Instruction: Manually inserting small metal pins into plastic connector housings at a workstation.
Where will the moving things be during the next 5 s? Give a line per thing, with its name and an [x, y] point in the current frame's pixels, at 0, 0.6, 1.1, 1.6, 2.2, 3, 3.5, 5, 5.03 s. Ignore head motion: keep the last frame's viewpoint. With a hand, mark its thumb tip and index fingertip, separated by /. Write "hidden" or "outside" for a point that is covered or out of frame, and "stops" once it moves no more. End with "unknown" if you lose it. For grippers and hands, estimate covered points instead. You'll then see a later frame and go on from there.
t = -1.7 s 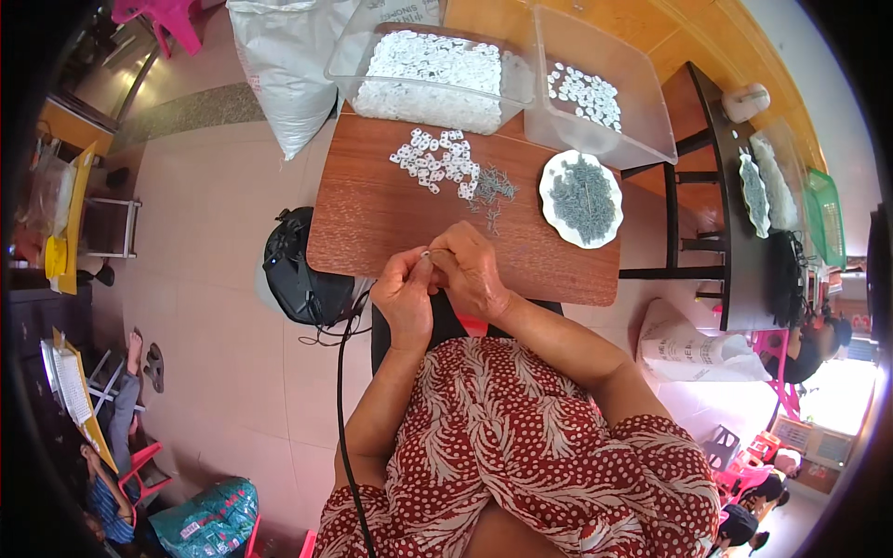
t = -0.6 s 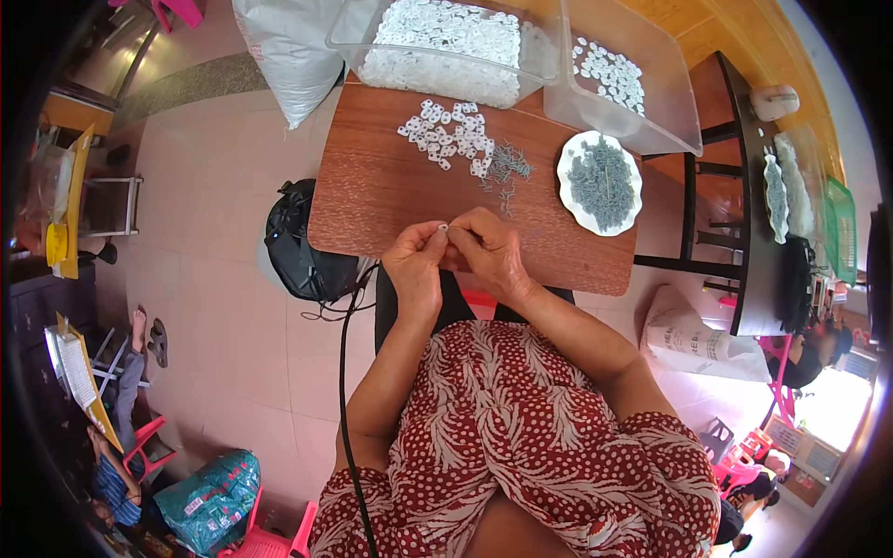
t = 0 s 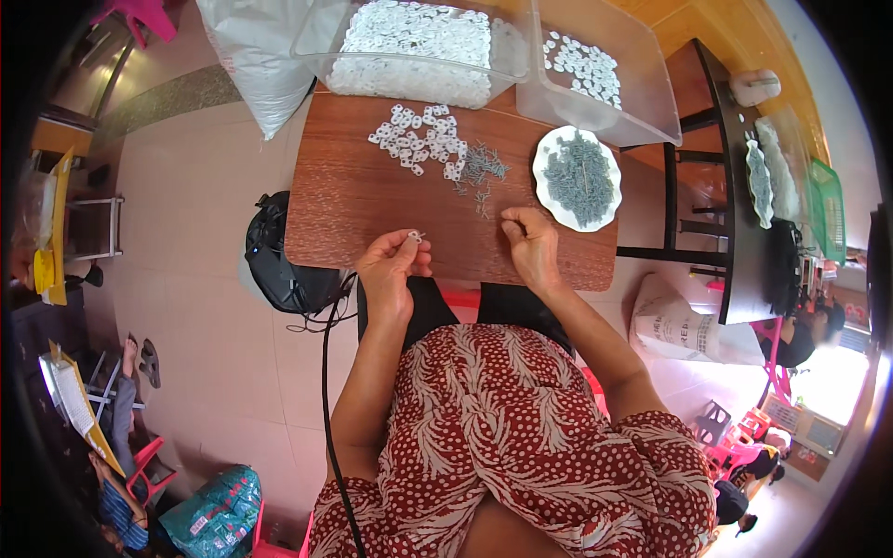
small white plastic connector housing: [414, 236] [412, 235] [410, 225] [409, 215] [411, 225] [408, 229] [401, 230] [412, 225] [413, 226]
small metal pin: [421, 234] [419, 235] [417, 225] [416, 214] [419, 225] [412, 227] [408, 228] [420, 226] [420, 227]
small white plastic connector housing: hidden hidden hidden [428, 212] [426, 231] [431, 214] [428, 200] stops
right hand: [509, 222]/[509, 215] [460, 180]/[463, 173] [452, 165]/[454, 160] [437, 212]/[436, 204] [435, 230]/[433, 222] [436, 210]/[439, 207] [466, 157]/[465, 150] [445, 208]/[435, 195] [445, 210]/[434, 197]

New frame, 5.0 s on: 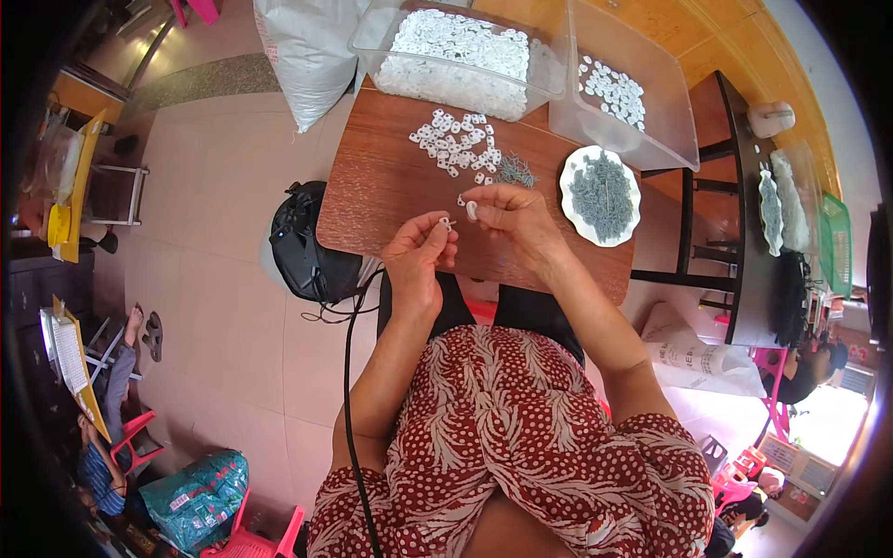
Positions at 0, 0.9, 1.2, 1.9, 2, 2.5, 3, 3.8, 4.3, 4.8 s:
small white plastic connector housing: [445, 222] [443, 232] [446, 234] [447, 235] [447, 235] [444, 234] [445, 236] [449, 238] [450, 240] hidden
round white plastic connector cover: [472, 211] [466, 230] [468, 227] [464, 226] [462, 226] [460, 228] [458, 228] [454, 234] stops
left hand: [442, 223]/[444, 217] [440, 234]/[441, 223] [444, 237]/[444, 228] [445, 236]/[447, 232] [445, 237]/[447, 232] [443, 237]/[444, 231] [445, 237]/[447, 232] [450, 237]/[452, 233] [452, 241]/[453, 225] [443, 233]/[447, 223]
right hand: [477, 210]/[467, 197] [474, 226]/[463, 223] [472, 225]/[463, 224] [470, 228]/[465, 221] [469, 228]/[464, 220] [468, 230]/[461, 224] [464, 230]/[458, 223] [464, 234]/[456, 225] [465, 238]/[458, 227] [459, 248]/[453, 222]

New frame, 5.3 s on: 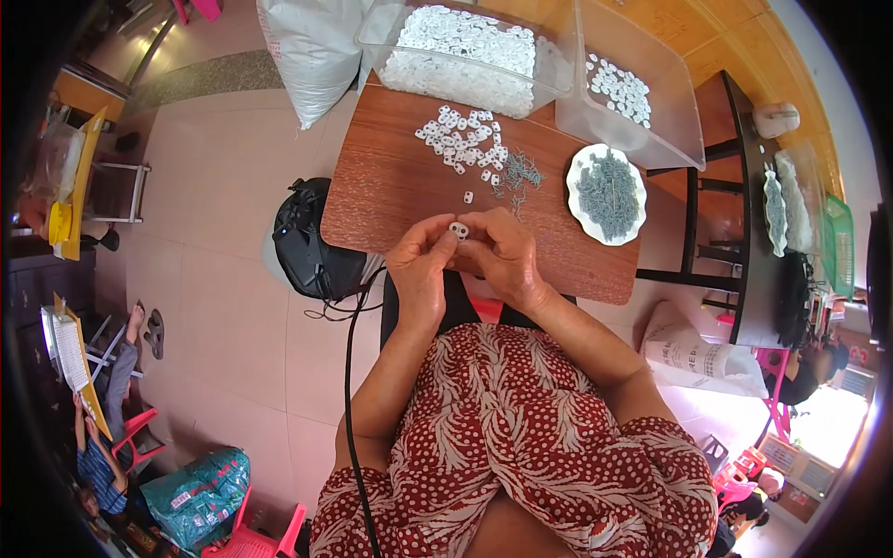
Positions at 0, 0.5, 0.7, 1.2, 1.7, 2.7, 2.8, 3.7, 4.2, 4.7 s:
round white plastic connector cover: [459, 230] [454, 228] [452, 231] [453, 233] [457, 234] [435, 230] [432, 230] [436, 231] [455, 231] [461, 221]
left hand: [451, 232]/[452, 219] [450, 235]/[446, 210] [447, 234]/[444, 212] [448, 235]/[447, 217] [450, 233]/[449, 224] [424, 234]/[426, 219] [421, 233]/[423, 218] [423, 233]/[429, 223] [439, 238]/[444, 220] [445, 225]/[450, 214]
right hand: [461, 245]/[464, 223] [460, 244]/[459, 221] [457, 247]/[457, 221] [456, 246]/[456, 226] [463, 241]/[463, 227] [439, 238]/[440, 219] [437, 236]/[437, 218] [437, 239]/[445, 218] [451, 241]/[466, 218] [457, 232]/[470, 211]

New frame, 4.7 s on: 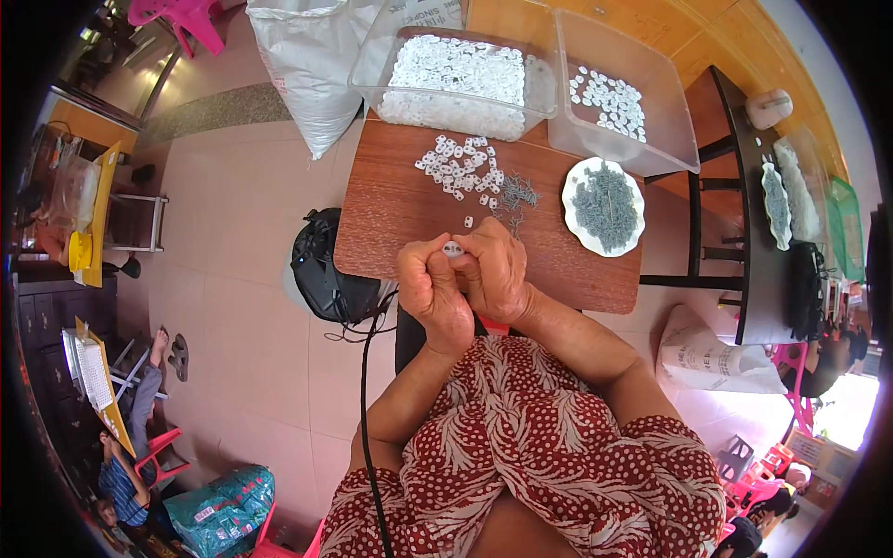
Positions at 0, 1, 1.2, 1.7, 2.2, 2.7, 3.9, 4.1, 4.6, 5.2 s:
round white plastic connector cover: [453, 248] [460, 253] [455, 254] [456, 269] [447, 254] [430, 246] [436, 256] [439, 259] [444, 274] [432, 251]
left hand: [437, 254]/[444, 243] [455, 268]/[447, 237] [452, 271]/[441, 240] [456, 285]/[446, 253] [438, 263]/[435, 238] [418, 259]/[413, 230] [421, 263]/[415, 236] [424, 266]/[421, 238] [430, 277]/[431, 251] [416, 253]/[422, 239]
right hand: [452, 258]/[460, 239] [466, 265]/[472, 235] [461, 266]/[467, 236] [461, 277]/[468, 249] [451, 279]/[460, 242] [442, 259]/[440, 225] [442, 280]/[447, 243] [447, 280]/[450, 243] [456, 288]/[458, 255] [441, 269]/[441, 245]

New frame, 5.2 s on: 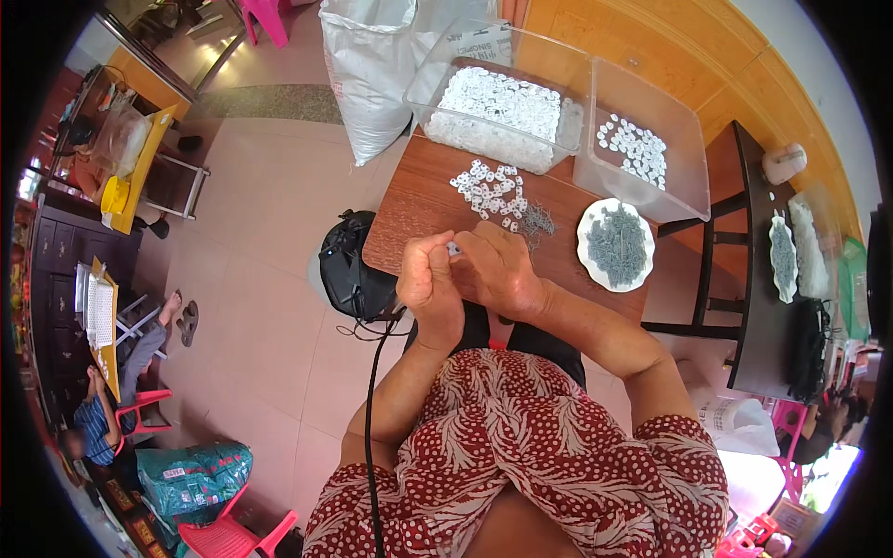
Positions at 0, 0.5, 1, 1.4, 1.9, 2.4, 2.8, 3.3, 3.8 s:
small white plastic connector housing: [494, 237] [494, 237] [494, 237] [495, 244] [497, 253] [499, 262] [500, 266] [492, 263] [486, 265]
round white plastic connector cover: [453, 248] [525, 249] hidden hidden hidden hidden hidden hidden hidden
small metal pin: hidden hidden hidden hidden hidden [526, 257] [507, 262] [498, 263] [493, 264]
left hand: [440, 247]/[447, 237] [478, 262]/[477, 242] [486, 247]/[482, 234] [490, 247]/[486, 243] [493, 259]/[496, 252] [497, 260]/[496, 253] [496, 259]/[497, 253] [489, 263]/[492, 253] [485, 264]/[488, 264]
right hand: [459, 266]/[462, 243] [525, 257]/[524, 250] [634, 183]/[631, 186] [544, 260]/[549, 260] [534, 266]/[538, 264] [532, 260]/[534, 255] [515, 265]/[512, 259] [506, 266]/[507, 253] [500, 266]/[502, 252]

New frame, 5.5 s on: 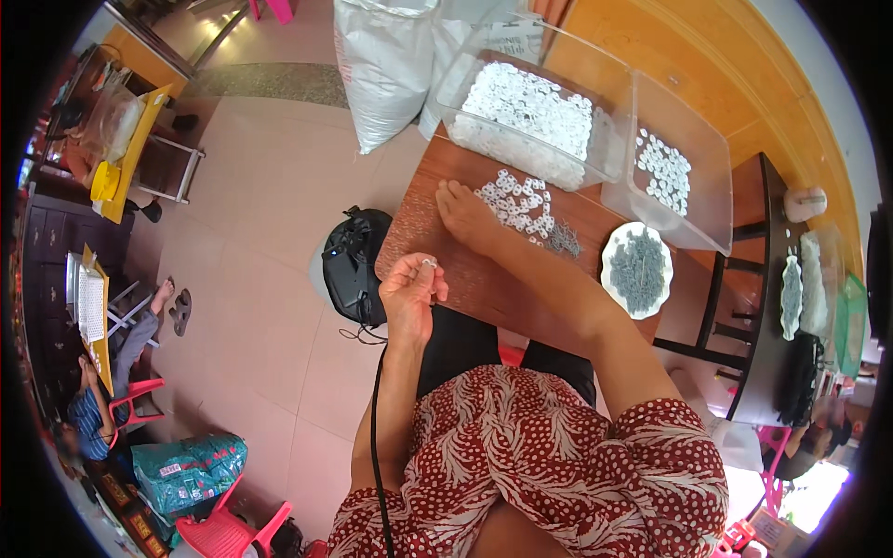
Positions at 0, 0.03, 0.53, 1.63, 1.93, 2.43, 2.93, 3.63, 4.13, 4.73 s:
small white plastic connector housing: [430, 262] [430, 260] [451, 261] [478, 269] [470, 267] [483, 264] [491, 279] [485, 281] stops
round white plastic connector cover: hidden hidden hidden hidden hidden [506, 242] [507, 264] [498, 269] [494, 274] [489, 273]
left hand: [429, 261]/[431, 261] [428, 259]/[431, 259] [449, 262]/[450, 261] [476, 269]/[479, 269] [468, 267]/[472, 266] [482, 264]/[485, 260] [490, 279]/[491, 275] stops
right hand: [447, 212]/[444, 198] [449, 215]/[446, 202] [458, 220]/[460, 216] [508, 198]/[507, 196] [501, 196]/[502, 196] [515, 246]/[504, 235] [516, 267]/[506, 256] [506, 274]/[498, 262] [504, 279]/[497, 265] [497, 279]/[494, 266]

